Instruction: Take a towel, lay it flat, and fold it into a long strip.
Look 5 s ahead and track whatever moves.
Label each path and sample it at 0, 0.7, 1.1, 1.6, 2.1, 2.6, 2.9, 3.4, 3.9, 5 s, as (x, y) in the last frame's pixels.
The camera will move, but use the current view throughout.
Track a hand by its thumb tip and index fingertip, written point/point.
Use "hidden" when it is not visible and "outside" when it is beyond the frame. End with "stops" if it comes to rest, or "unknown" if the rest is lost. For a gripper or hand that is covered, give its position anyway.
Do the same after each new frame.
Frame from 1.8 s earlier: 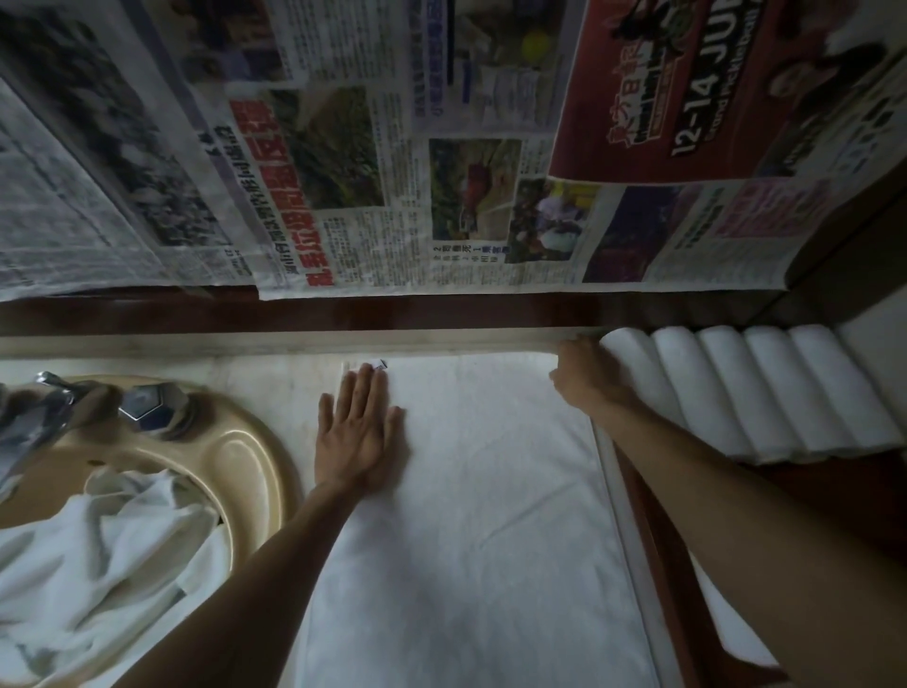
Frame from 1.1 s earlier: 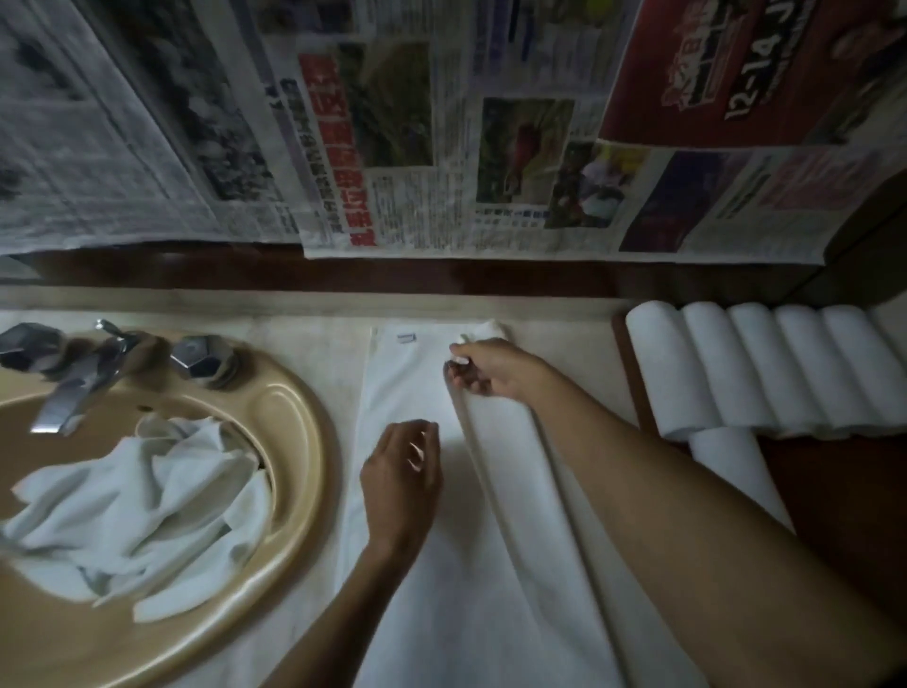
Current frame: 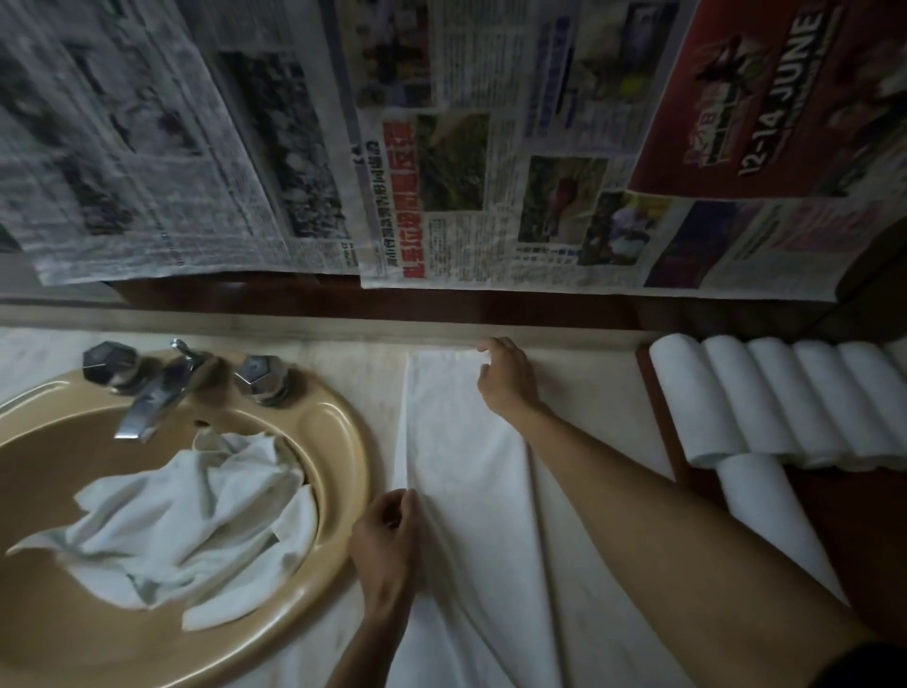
white hand towel: (472, 525) (467, 506) (470, 509) (472, 526) (475, 631) (473, 660) (468, 679) (457, 655) (458, 658) (461, 627)
left hand: (409, 494)/(420, 499) (394, 454)/(403, 457) (430, 414)/(423, 392) (463, 449)/(454, 406) (465, 568)/(482, 514) (461, 575)/(485, 516) (454, 573)/(476, 519) outside outside (421, 622)/(387, 576)
right hand: (490, 366)/(482, 351) (485, 351)/(489, 341) (495, 453)/(506, 422) (498, 452)/(510, 421) outside outside outside outside/(520, 686) outside/(371, 686) (510, 675)/(521, 608)

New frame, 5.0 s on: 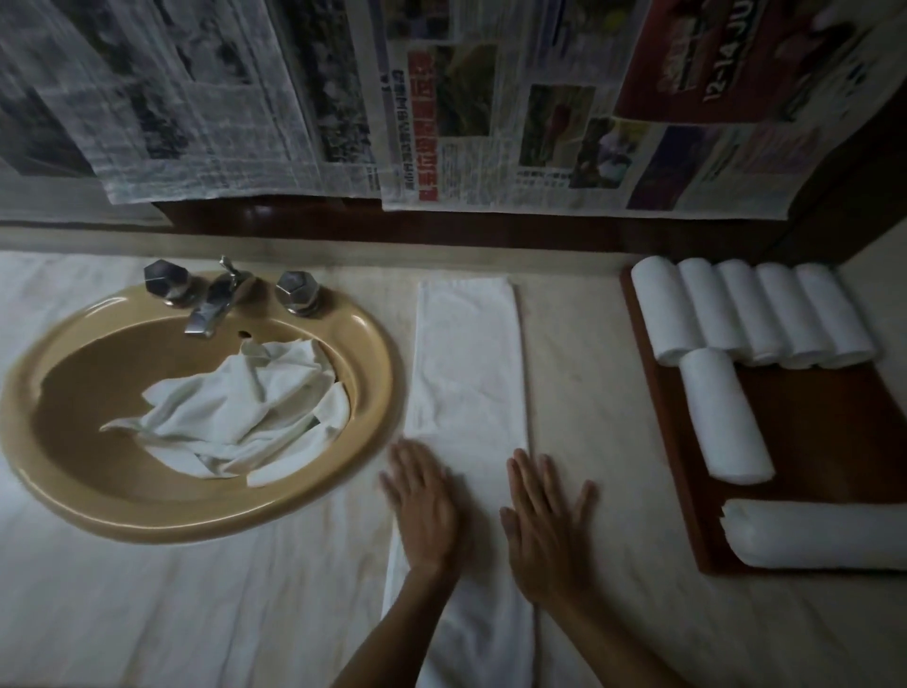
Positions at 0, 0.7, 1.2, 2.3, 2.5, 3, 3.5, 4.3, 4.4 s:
white hand towel: (469, 475) (471, 459) (469, 479) (485, 466) (487, 464) (495, 480) (484, 496) (483, 503) (484, 504)
left hand: (438, 470)/(410, 440) (469, 381)/(448, 353) (461, 484)/(459, 448) (476, 421)/(472, 388) (487, 477)/(494, 444) (486, 477)/(497, 443) (433, 587)/(431, 579) (439, 640)/(434, 657) (431, 660)/(428, 670)
right hand: (507, 506)/(515, 465) (508, 510)/(517, 463) (507, 505)/(516, 463) (518, 433)/(525, 395) (510, 572)/(518, 536) (552, 683)/(550, 661) outside/(510, 657) outside/(507, 679) outside

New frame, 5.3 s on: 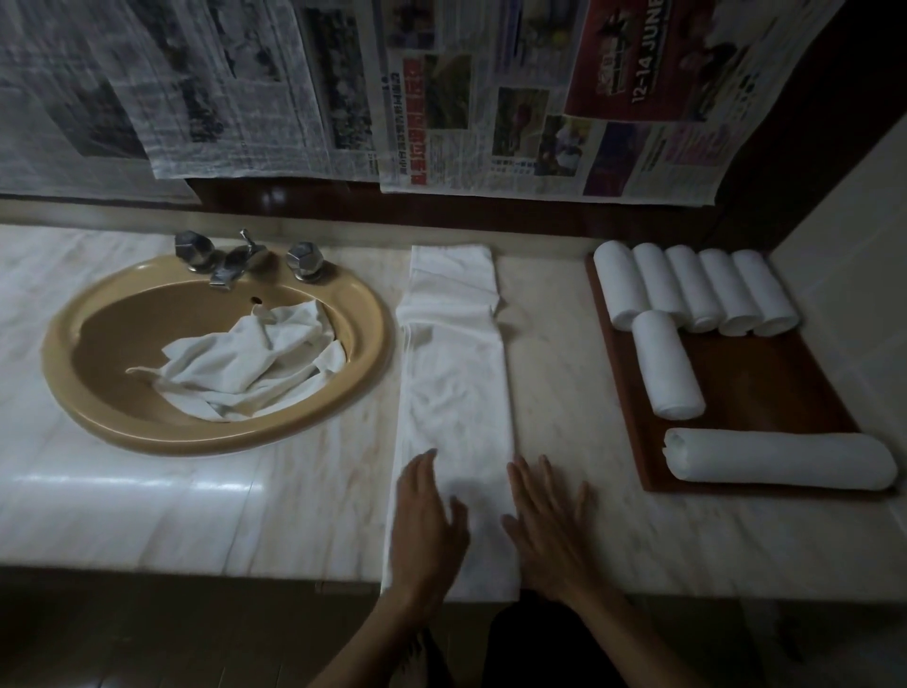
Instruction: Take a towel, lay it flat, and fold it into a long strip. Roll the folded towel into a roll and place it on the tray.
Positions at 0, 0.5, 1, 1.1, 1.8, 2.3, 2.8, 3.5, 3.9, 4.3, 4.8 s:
white hand towel: (455, 418) (455, 413) (458, 415) (452, 414) (451, 413) (450, 410) (448, 414) (447, 394) (447, 398) stops
left hand: (460, 496)/(431, 452) (425, 464)/(395, 431) (443, 397)/(414, 374) (491, 377)/(472, 354) (428, 380)/(413, 358) (444, 498)/(443, 455) (413, 541)/(414, 508) (419, 540)/(420, 528) (407, 558)/(409, 550) (382, 570)/(403, 550) (395, 542)/(393, 538)
right hand: (492, 523)/(508, 470) (500, 503)/(505, 473) (496, 472)/(500, 432) (499, 475)/(503, 440) (494, 471)/(500, 429) (481, 501)/(485, 460) (491, 543)/(498, 499) (481, 538)/(477, 527) (502, 550)/(491, 539) (508, 558)/(494, 554) (509, 543)/(504, 546)

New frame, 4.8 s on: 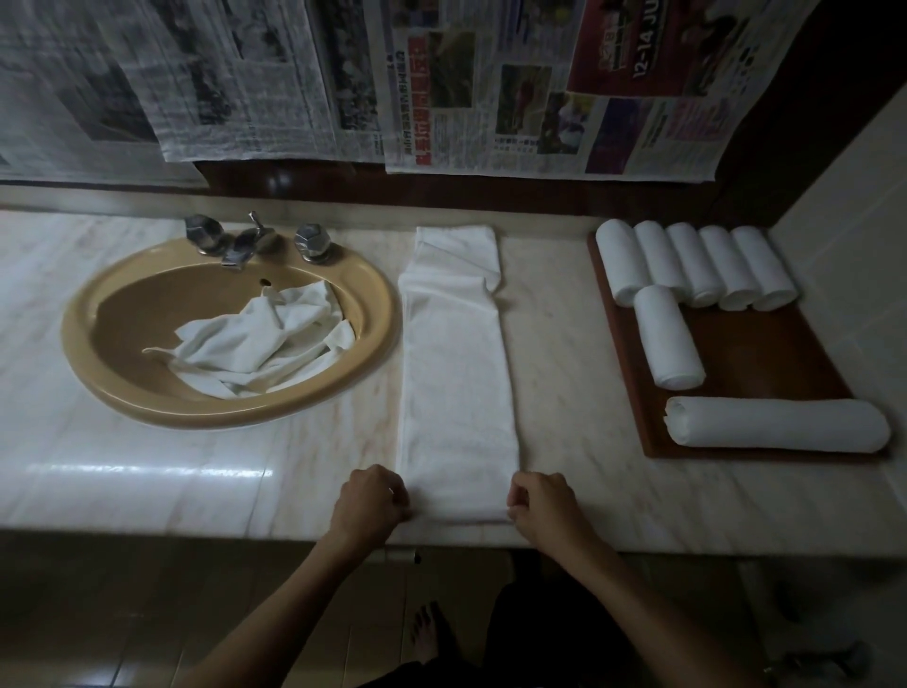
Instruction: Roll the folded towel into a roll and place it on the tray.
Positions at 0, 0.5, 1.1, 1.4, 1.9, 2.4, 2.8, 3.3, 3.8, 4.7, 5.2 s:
left hand: (409, 506)/(407, 502) (416, 544)/(425, 532) (420, 522)/(423, 509) (408, 536)/(426, 508) (417, 484)/(423, 486) (424, 549)/(441, 520) (423, 559)/(442, 508) (430, 556)/(441, 508) (436, 483)/(438, 480) (430, 541)/(444, 524) (456, 552)/(463, 520)
right hand: (517, 505)/(513, 507) (509, 521)/(503, 534) (508, 525)/(496, 519) (520, 523)/(497, 519) (498, 493)/(503, 480) (501, 532)/(475, 506) (495, 503)/(479, 494) (495, 515)/(479, 510) (484, 480)/(480, 482) (475, 515)/(470, 487) (476, 541)/(469, 521)

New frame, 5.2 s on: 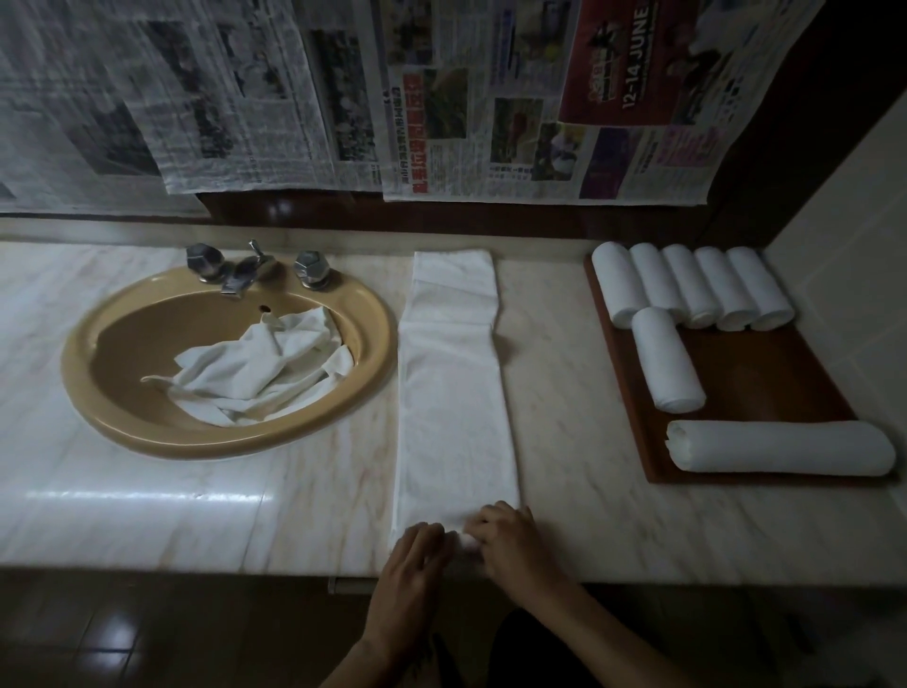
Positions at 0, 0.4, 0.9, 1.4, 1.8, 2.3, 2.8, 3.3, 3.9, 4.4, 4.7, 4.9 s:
white hand towel: (453, 403) (453, 400) (455, 408) (455, 399) (455, 401) (456, 399) (454, 394) (454, 407) (454, 396) (457, 396) (457, 385) (457, 386)
left hand: (456, 585)/(463, 551) (450, 553)/(457, 534) (449, 572)/(460, 551) (447, 548)/(461, 543) (437, 560)/(456, 535) (454, 550)/(462, 532) (450, 542)/(459, 524) (428, 563)/(450, 524) (458, 544)/(460, 501) (449, 534)/(452, 495) (445, 510)/(451, 474) (448, 522)/(461, 488)
right hand: (477, 573)/(469, 552) (486, 562)/(469, 537) (484, 553)/(468, 537) (481, 540)/(466, 523) (489, 548)/(474, 524) (488, 540)/(473, 517) (494, 533)/(482, 505) (494, 548)/(475, 511) (482, 517)/(477, 498) (495, 526)/(479, 494) (496, 505)/(488, 474) (486, 493)/(477, 474)

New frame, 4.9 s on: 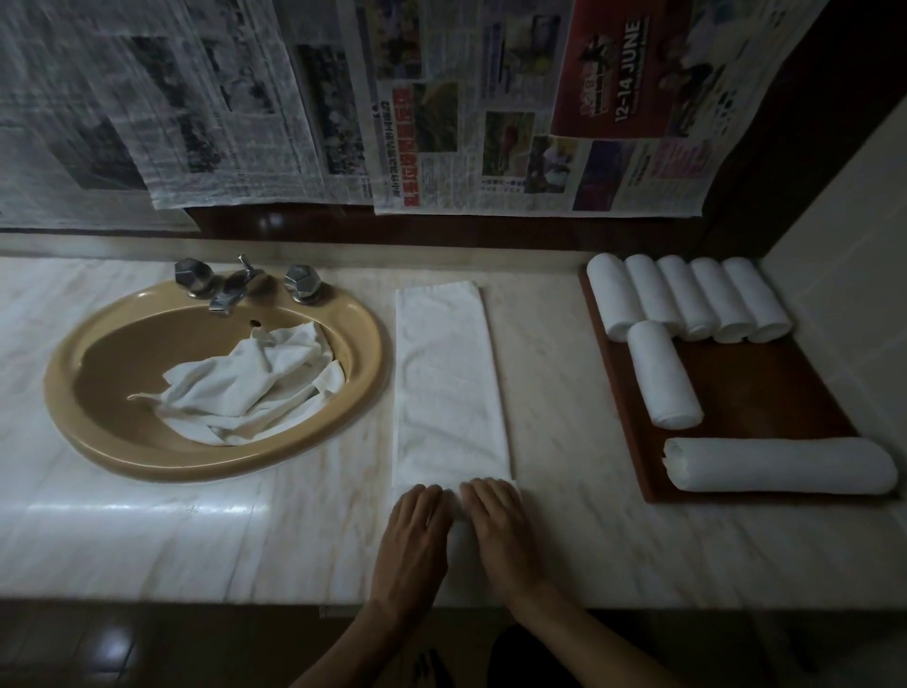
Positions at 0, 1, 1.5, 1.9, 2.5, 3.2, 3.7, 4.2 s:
white hand towel: (449, 404) (445, 437) (445, 434) (443, 443) (446, 451) (442, 473) (440, 481) (440, 471)
left hand: (440, 546)/(453, 511) (437, 573)/(440, 537) (453, 536)/(454, 526) (436, 568)/(441, 519) (454, 537)/(456, 520) (453, 556)/(450, 545) (439, 573)/(433, 529) (447, 546)/(438, 493)
right hand: (479, 516)/(470, 495) (480, 551)/(467, 523) (477, 558)/(482, 508) (471, 545)/(467, 506) (468, 547)/(478, 510) (473, 573)/(479, 527) (468, 572)/(463, 529) (465, 544)/(474, 508)

